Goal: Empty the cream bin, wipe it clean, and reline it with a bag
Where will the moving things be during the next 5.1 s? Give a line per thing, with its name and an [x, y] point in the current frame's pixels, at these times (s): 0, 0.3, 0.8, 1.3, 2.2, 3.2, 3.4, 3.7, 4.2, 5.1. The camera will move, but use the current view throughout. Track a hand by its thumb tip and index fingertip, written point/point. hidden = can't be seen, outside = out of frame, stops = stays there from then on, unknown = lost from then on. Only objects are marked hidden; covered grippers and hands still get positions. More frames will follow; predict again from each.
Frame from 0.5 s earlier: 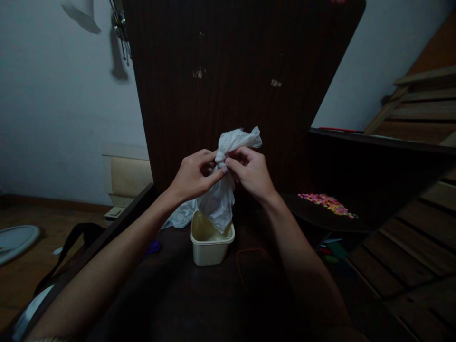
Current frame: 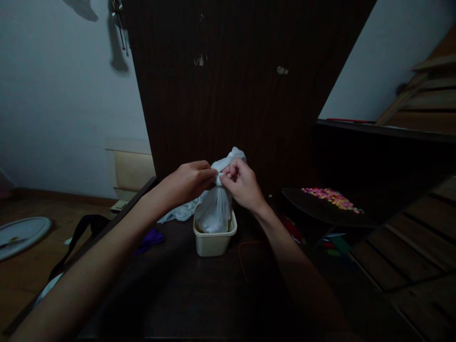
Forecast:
white plastic bag with crumpled paper: [216, 198] [216, 201] [215, 205] [214, 206] [213, 209] [211, 216] [211, 216] [213, 216] [215, 214] [218, 212]
left hand: [214, 179]/[216, 179] [210, 189]/[208, 191] [207, 195]/[209, 197] [204, 195]/[205, 195] [204, 208]/[208, 207] [208, 214]/[202, 215] [208, 214]/[206, 215] [207, 219]/[207, 219] [215, 219]/[214, 214] [214, 219]/[216, 212]

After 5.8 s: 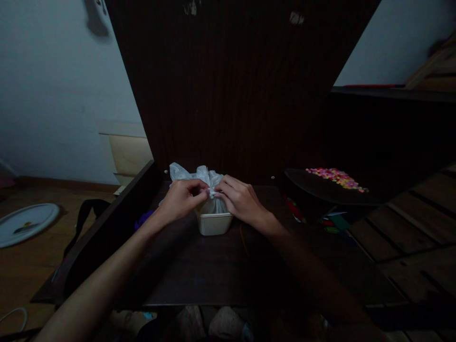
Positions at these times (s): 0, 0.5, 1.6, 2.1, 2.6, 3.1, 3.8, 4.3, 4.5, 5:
right hand: [216, 193]/[215, 196] [220, 194]/[223, 196] [216, 191]/[218, 196] [218, 195]/[222, 200] [219, 193]/[218, 199] [216, 196]/[221, 202] [213, 197]/[217, 193] [227, 184]/[231, 192] [216, 193]/[225, 192] [220, 194]/[223, 204]

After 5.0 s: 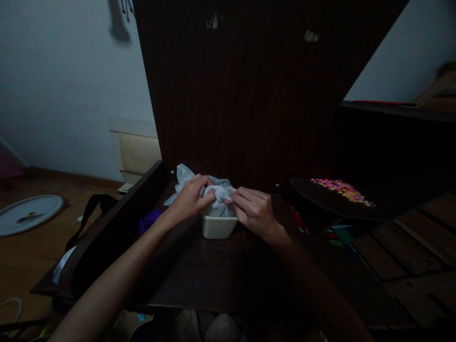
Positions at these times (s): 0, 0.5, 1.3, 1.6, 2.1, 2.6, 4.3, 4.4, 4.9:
white plastic bag with crumpled paper: [220, 201] [223, 197] [225, 181] [226, 195] [227, 192] [219, 176] [229, 251] [226, 244] [235, 231]
left hand: [215, 189]/[212, 192] [209, 182]/[207, 184] [220, 195]/[218, 180] [224, 192]/[223, 177] [223, 194]/[218, 178] [214, 154]/[214, 149] [155, 226]/[162, 207] [158, 220]/[164, 203] [209, 241]/[226, 236]
right hand: [229, 198]/[230, 208] [250, 176]/[250, 185] [253, 155]/[241, 156] [232, 175]/[234, 175] [240, 187]/[240, 178] [238, 188]/[231, 178] [289, 206]/[296, 208] [283, 207]/[282, 199] [249, 218]/[246, 214]

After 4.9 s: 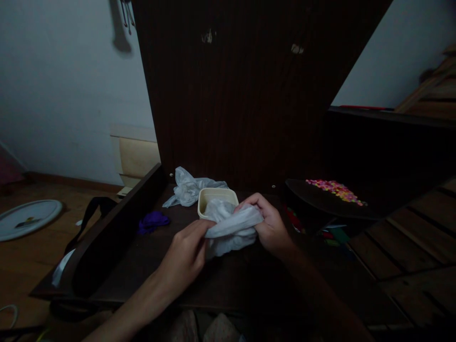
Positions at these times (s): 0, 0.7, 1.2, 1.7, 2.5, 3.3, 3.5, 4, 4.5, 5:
white plastic bag with crumpled paper: [229, 228] [225, 212] [218, 215] [214, 233] [221, 232] [221, 239] [220, 239] [219, 239] [222, 229] [219, 235]
cream plastic bin: [216, 209] [216, 209] [216, 209] [216, 226] [216, 227] stops
left hand: [206, 238]/[221, 233] [194, 184]/[192, 193] [192, 187]/[191, 194] [195, 234]/[191, 237] [212, 242]/[200, 240] [207, 266]/[209, 269] [210, 266]/[207, 272] [201, 216]/[204, 216] [189, 224]/[187, 231] [191, 250]/[186, 259]
right hand: [243, 216]/[240, 212] [250, 193]/[250, 195] [237, 199]/[239, 199] [229, 208]/[229, 210] [245, 213]/[248, 219] [242, 217]/[243, 221] [234, 229]/[241, 237] [243, 231]/[248, 237] [247, 207]/[249, 214] [235, 216]/[230, 215]

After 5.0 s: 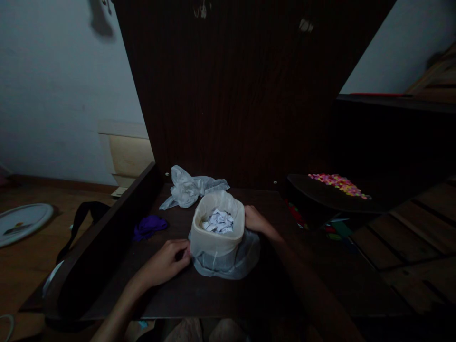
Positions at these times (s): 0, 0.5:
left hand: [192, 257]/[187, 267] [205, 211]/[208, 203]

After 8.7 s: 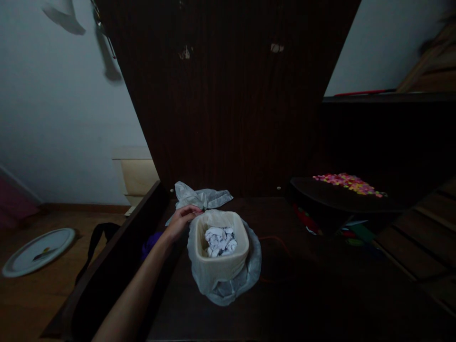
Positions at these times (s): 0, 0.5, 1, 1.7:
red-brown bin rim ring: [275, 259] [276, 257] [279, 216] [220, 233]
left hand: [199, 215]/[200, 211] [195, 221]/[200, 209] [195, 221]/[198, 211] [200, 240]/[202, 217]

